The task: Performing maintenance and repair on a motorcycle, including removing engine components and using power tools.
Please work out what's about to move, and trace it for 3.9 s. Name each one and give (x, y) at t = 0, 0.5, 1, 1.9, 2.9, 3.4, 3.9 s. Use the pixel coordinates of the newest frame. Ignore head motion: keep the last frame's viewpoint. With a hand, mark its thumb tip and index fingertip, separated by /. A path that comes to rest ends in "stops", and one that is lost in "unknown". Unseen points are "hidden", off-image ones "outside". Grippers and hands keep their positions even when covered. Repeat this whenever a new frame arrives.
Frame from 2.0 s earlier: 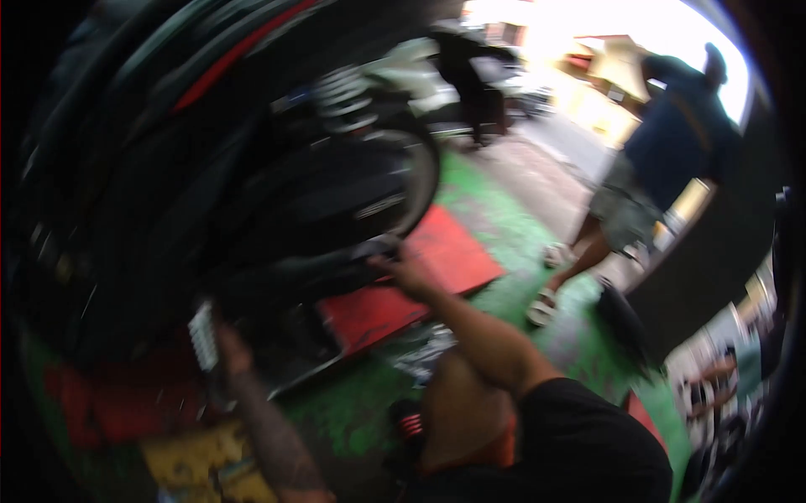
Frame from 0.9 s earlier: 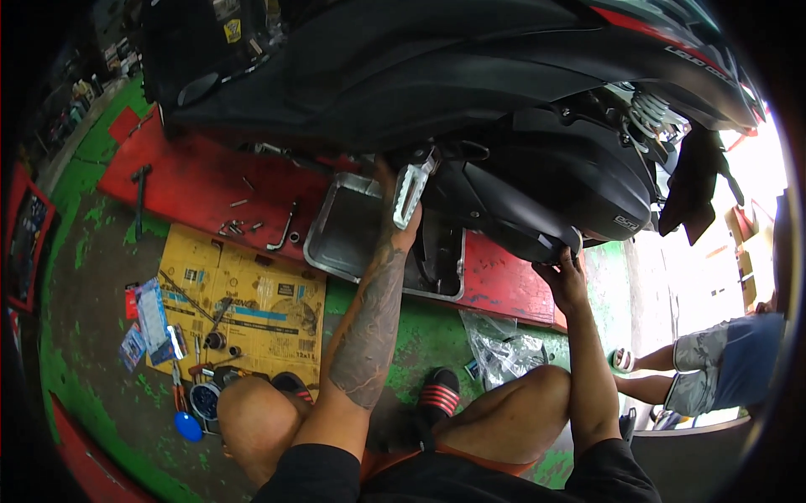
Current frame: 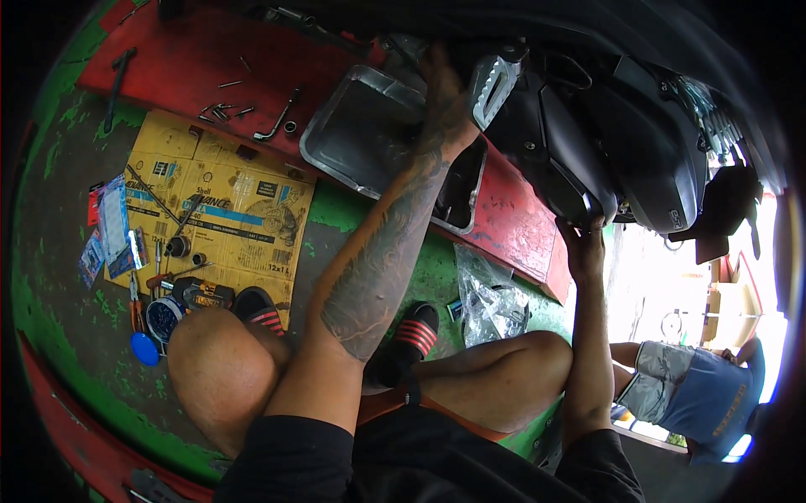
black transmission cover: (554, 151) (558, 150) (557, 147) (532, 135) (548, 148) stops
crumpled grey rag: hidden hidden hidden hidden (214, 399) (242, 379) hidden
left hand: (513, 80)/(451, 33) (501, 67)/(460, 42) (498, 69)/(461, 42) (428, 67)/(427, 66) (99, 329)/(90, 307) (247, 371)/(243, 362) (258, 280)/(256, 270)
right hand: (596, 216)/(579, 204) (600, 217)/(579, 205) (605, 215)/(588, 200) (520, 201)/(537, 204) (502, 206)/(499, 186) (339, 260)/(328, 247) (270, 282)/(264, 283)

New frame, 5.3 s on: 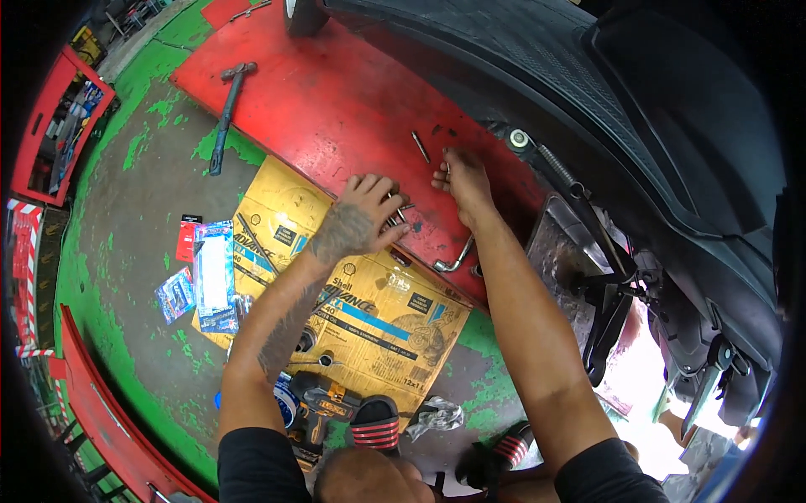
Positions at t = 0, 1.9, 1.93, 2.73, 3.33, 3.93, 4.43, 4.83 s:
bunch of steel bolts: (398, 216) (447, 276) (445, 289) (514, 379) (543, 386) (587, 380) (546, 379) (508, 357)
long steel bolt: hidden hidden hidden hidden hidden hidden (563, 401) (453, 324)
left hand: (404, 225)/(400, 201) (379, 240)/(392, 223) (378, 239)/(390, 222) (376, 221)/(379, 214) (576, 426)/(587, 407) (595, 431)/(608, 424) (578, 392)/(571, 385) (439, 326)/(442, 320)
right hand: (439, 153)/(442, 151) (464, 242)/(438, 249) (461, 257)/(436, 263) (556, 358)/(520, 350) (574, 379)/(573, 367) (606, 380)/(614, 367) (563, 371)/(556, 366) (470, 351)/(476, 337)

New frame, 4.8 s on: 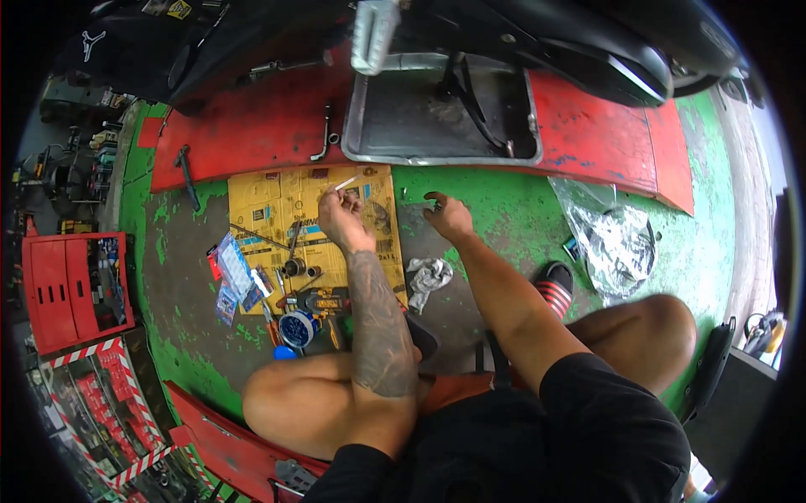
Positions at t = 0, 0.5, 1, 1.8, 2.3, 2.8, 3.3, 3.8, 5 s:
bunch of steel bolts: (455, 192) (422, 196) (464, 225) (554, 135) (560, 137) (562, 137) (553, 144) hidden (563, 151)
long steel bolt: (344, 184) (352, 167) (530, 66) hidden hidden hidden hidden hidden hidden
long steel bolt: hidden hidden hidden hidden hidden hidden (573, 138) (556, 121) (657, 111)
left hand: (331, 190)/(334, 186) (343, 168)/(347, 166) (517, 88)/(515, 74) (520, 50)/(501, 50) (573, 158)/(572, 134) (565, 154)/(566, 136) (570, 138)/(567, 131) (563, 117)/(557, 100) (651, 128)/(651, 119)
right hand: (426, 207)/(429, 195) (419, 197)/(422, 193) (461, 204)/(457, 213) (591, 126)/(562, 95) (598, 134)/(568, 93) (598, 138)/(580, 100) (577, 139)/(563, 121) (557, 124)/(542, 136) (579, 140)/(569, 134)

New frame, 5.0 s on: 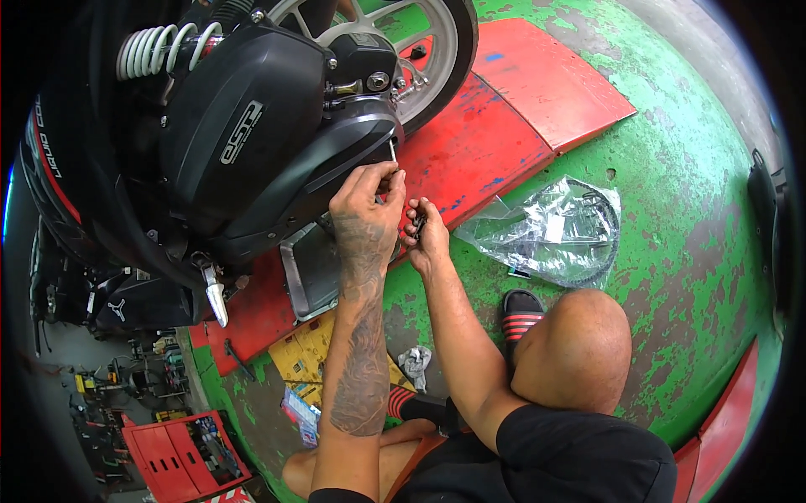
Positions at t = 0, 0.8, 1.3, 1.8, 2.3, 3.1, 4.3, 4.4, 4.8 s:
bunch of steel bolts: (418, 221) (413, 225) (401, 231) (389, 237) (383, 251) (384, 242) (369, 250) (371, 245) (371, 252)
left hand: (400, 174)/(394, 166) (394, 156)/(390, 145) (398, 177)/(394, 146) (372, 253)/(366, 236) (327, 263)/(324, 261) (221, 222)/(220, 223) (229, 215)/(220, 217) (252, 224)/(242, 224) (362, 259)/(358, 242)
right hand: (426, 199)/(413, 203) (421, 201)/(410, 205) (430, 191)/(393, 186) (396, 211)/(364, 205) (388, 228)/(372, 234) (388, 217)/(373, 231) (378, 217)/(351, 228) stops

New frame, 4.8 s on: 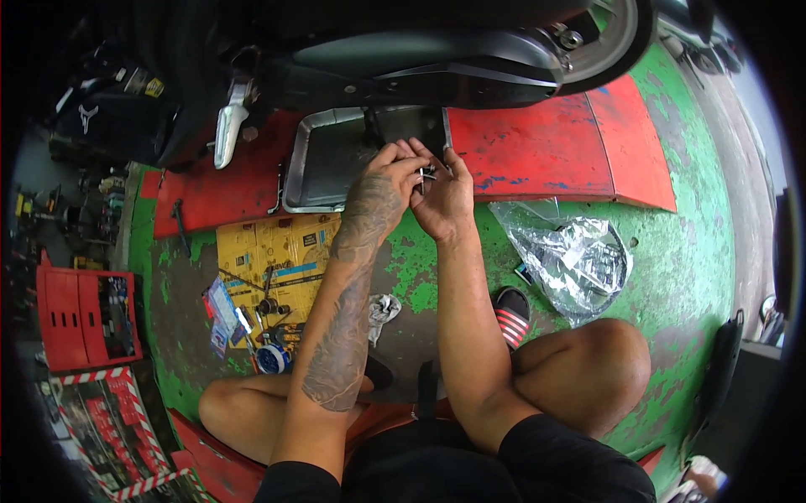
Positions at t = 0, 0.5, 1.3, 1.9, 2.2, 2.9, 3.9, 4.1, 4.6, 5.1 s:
bunch of steel bolts: (426, 175) (433, 170) (440, 164) (441, 160) (447, 158) (437, 167) (439, 168) (442, 168) (426, 164) (444, 171)
long steel bolt: hidden (365, 49) (372, 16) hidden hidden hidden hidden hidden hidden hidden
left hand: (418, 176)/(426, 156) (356, 59)/(346, 48) (372, 23)/(357, 29) (398, 38)/(374, 32) (453, 179)/(464, 161) (488, 28)/(476, 21) (511, 29)/(498, 20) (513, 23)/(492, 21) (427, 171)/(435, 149) (419, 165)/(419, 153)
right hand: (453, 149)/(417, 138) (451, 151)/(435, 140) (456, 145)/(437, 136) (458, 147)/(440, 131) (464, 148)/(440, 134) (460, 154)/(442, 147) (459, 153)/(442, 147) (463, 151)/(444, 145) (467, 143)/(421, 129) (449, 161)/(439, 148)

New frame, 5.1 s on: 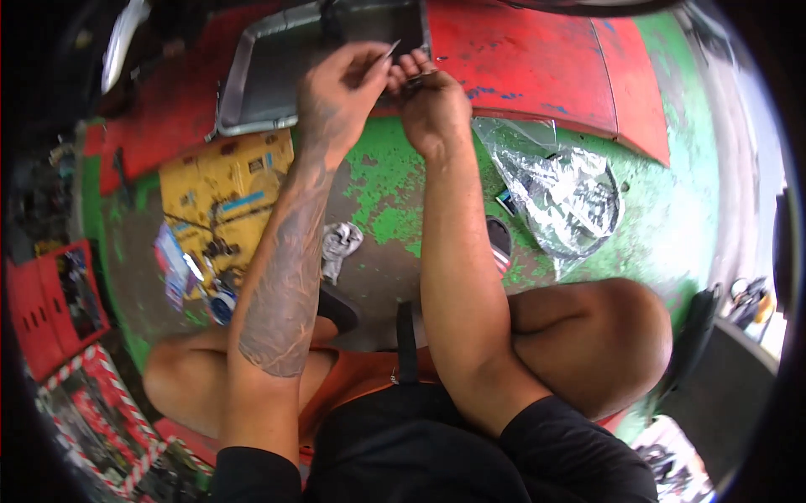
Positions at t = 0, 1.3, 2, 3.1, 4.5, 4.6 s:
bunch of steel bolts: (418, 78) (543, 83) hidden hidden hidden hidden
long steel bolt: (392, 50) (510, 2) hidden hidden hidden hidden
left hand: (389, 64)/(389, 51) (515, 23)/(509, 10) (526, 6)/(514, 5) (396, 92)/(400, 82) outside (371, 6)/(369, 0)
right hand: (426, 66)/(413, 51) (541, 59)/(522, 47) (538, 55)/(506, 44) (434, 57)/(404, 56) (431, 25)/(423, 16) (422, 21)/(413, 13)

